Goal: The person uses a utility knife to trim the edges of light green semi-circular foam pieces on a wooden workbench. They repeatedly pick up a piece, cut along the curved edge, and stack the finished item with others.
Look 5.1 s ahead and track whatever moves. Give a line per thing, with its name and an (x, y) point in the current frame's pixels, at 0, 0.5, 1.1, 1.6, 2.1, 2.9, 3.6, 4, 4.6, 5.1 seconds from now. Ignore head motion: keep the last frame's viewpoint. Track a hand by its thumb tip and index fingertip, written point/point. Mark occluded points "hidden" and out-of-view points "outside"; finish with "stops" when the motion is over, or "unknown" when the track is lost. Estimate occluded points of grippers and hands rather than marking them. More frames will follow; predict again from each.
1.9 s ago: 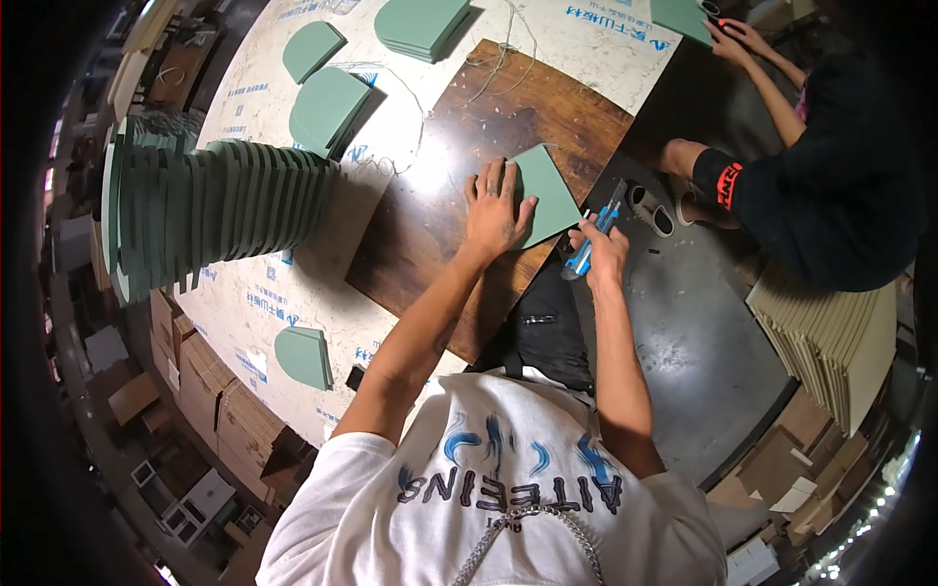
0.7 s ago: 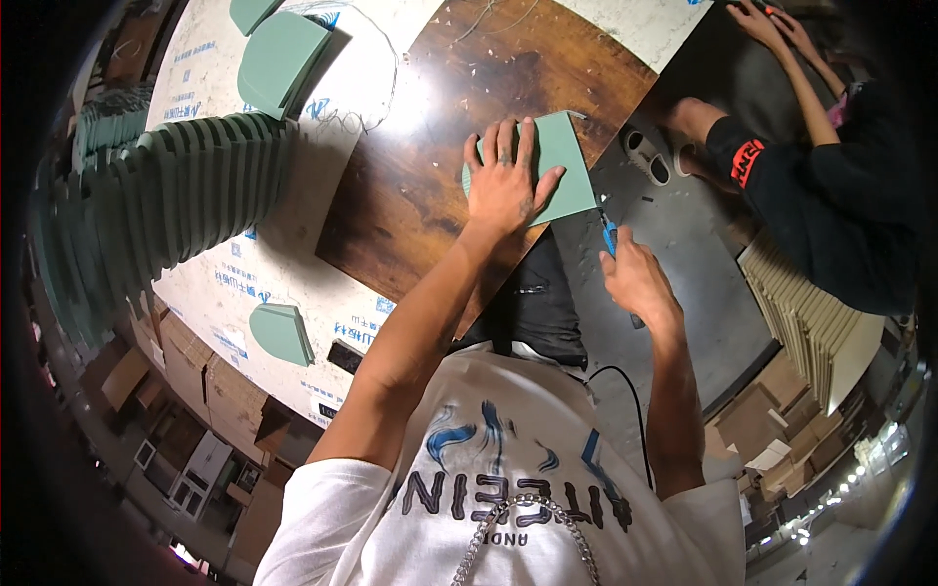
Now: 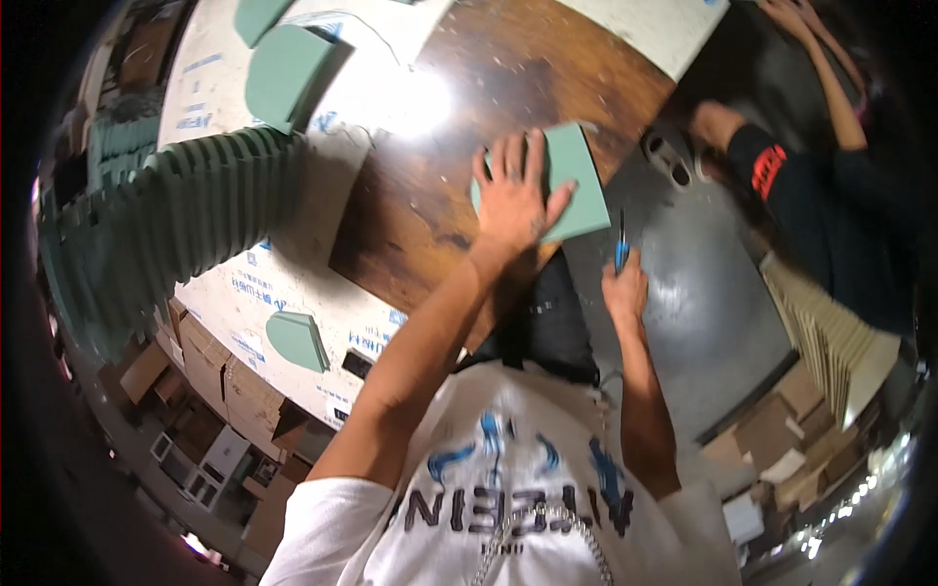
light green arch-shaped panel: (551, 185) (557, 223) (530, 179) (551, 188) (549, 188) (550, 225) (543, 133) stops
blue and black utility knife: (621, 258) (643, 242) (634, 281) (616, 268) (611, 269) (642, 236) (634, 246) (601, 220) (590, 225) (597, 229)
left hand: (571, 189)/(534, 139) (543, 184)/(514, 183) (556, 221)/(552, 171) (560, 181)/(531, 136) (554, 180)/(526, 136) (538, 188)/(517, 173) (499, 139)/(491, 107) (543, 109)/(519, 72) (535, 107)/(520, 72) (532, 108)/(520, 73)
right hand: (605, 263)/(616, 255) (618, 219)/(626, 201) (633, 262)/(630, 263) (607, 273)/(620, 275) (604, 281)/(618, 273) (614, 218)/(617, 207) (629, 215)/(625, 215) (598, 205)/(601, 184) (587, 250)/(597, 220) (594, 252)/(605, 230)

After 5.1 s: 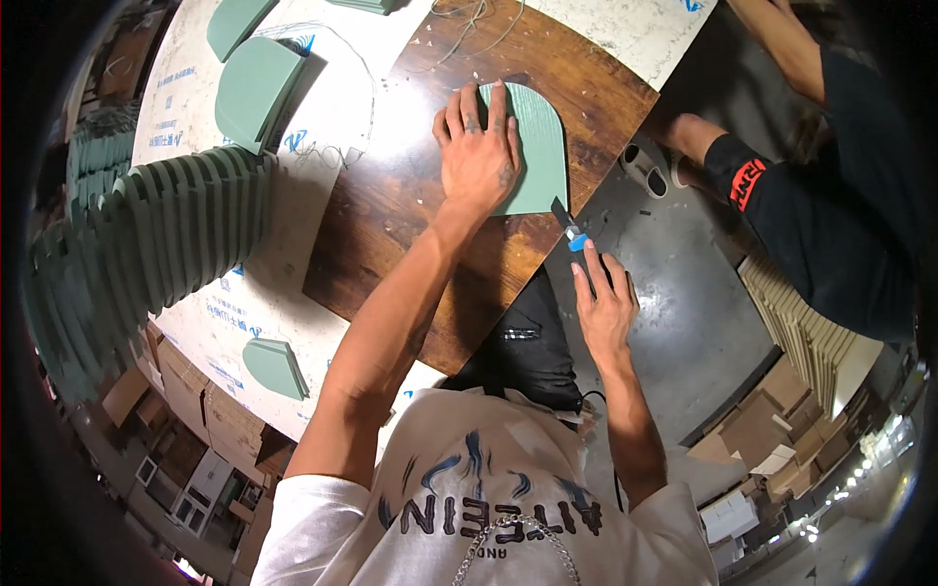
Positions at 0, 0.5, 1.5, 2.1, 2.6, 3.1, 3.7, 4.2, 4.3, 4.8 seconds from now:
light green arch-shaped panel: (520, 151) (518, 151) (513, 161) (516, 162) (499, 159) (505, 157) (512, 151) stops
blue and black utility knife: (579, 246) (585, 236) (589, 176) (584, 129) (589, 161) (603, 180) (589, 136) (601, 163) (592, 145) (520, 82)
left hand: (512, 123)/(499, 86) (506, 130)/(498, 93) (509, 125)/(468, 101) (519, 133)/(487, 98) (504, 131)/(471, 108) (524, 117)/(505, 85) (501, 124)/(469, 89) (490, 131)/(459, 110) stops
right hand: (576, 270)/(587, 247) (585, 255)/(592, 232) (590, 202)/(594, 173) (596, 153)/(587, 123) (595, 182)/(591, 152) (609, 202)/(606, 173) (597, 161)/(591, 131) (607, 186)/(604, 158) (601, 166)/(592, 137) (534, 95)/(515, 74)

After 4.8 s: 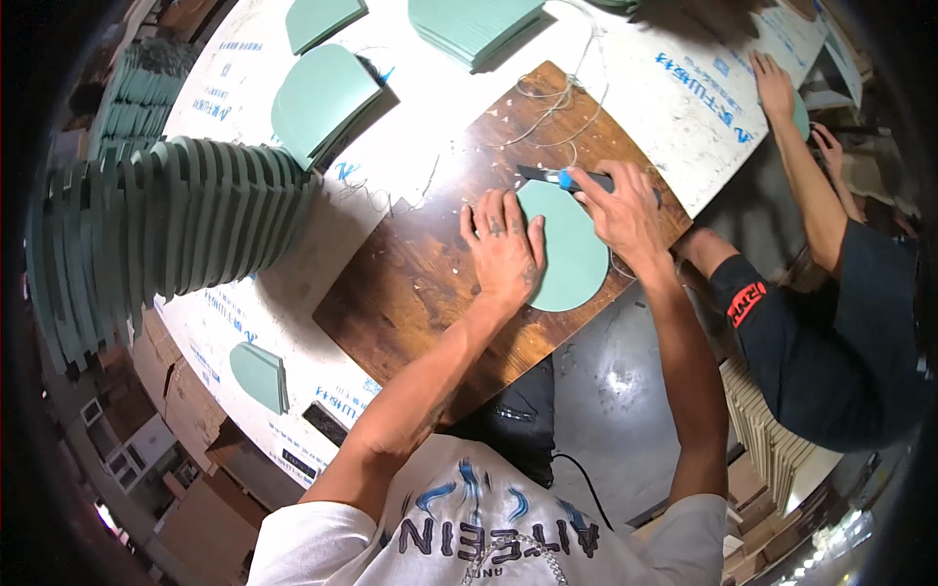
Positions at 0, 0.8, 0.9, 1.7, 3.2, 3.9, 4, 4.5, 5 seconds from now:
light green arch-shaped panel: (551, 246) (549, 240) (552, 241) (550, 235) (504, 240) (530, 236) stops
blue and black utility knife: (575, 180) (588, 456) (581, 466) (648, 348) (621, 375) (578, 323) (573, 326) (587, 330) (588, 301)
left hand: (537, 220)/(512, 192) (532, 206)/(520, 183) (534, 207)/(523, 183) (571, 321)/(583, 271) (485, 196)/(471, 169) (527, 211)/(509, 176) (525, 210)/(509, 175) (523, 213)/(512, 178) (521, 222)/(514, 182)
right hand: (584, 196)/(573, 172) (596, 429)/(586, 446) (583, 449)/(574, 463) (625, 348)/(625, 360) (616, 359)/(609, 359) (572, 347)/(591, 325) (569, 348)/(587, 327) (582, 349)/(599, 332) (583, 318)/(599, 298)

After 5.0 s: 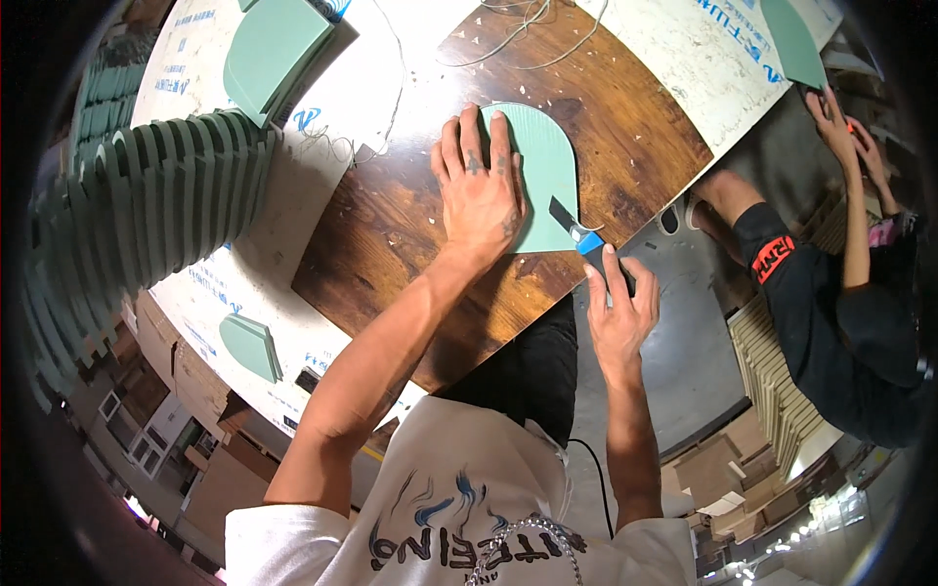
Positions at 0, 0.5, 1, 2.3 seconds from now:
blue and black utility knife: (594, 251) (599, 186) (610, 211) (598, 158)
left hand: (512, 159)/(500, 113) (512, 160)/(500, 116) (503, 148)/(460, 117) (486, 151)/(457, 118)
right hand: (589, 270)/(607, 248) (600, 213)/(611, 184) (605, 231)/(622, 210) (596, 183)/(610, 154)

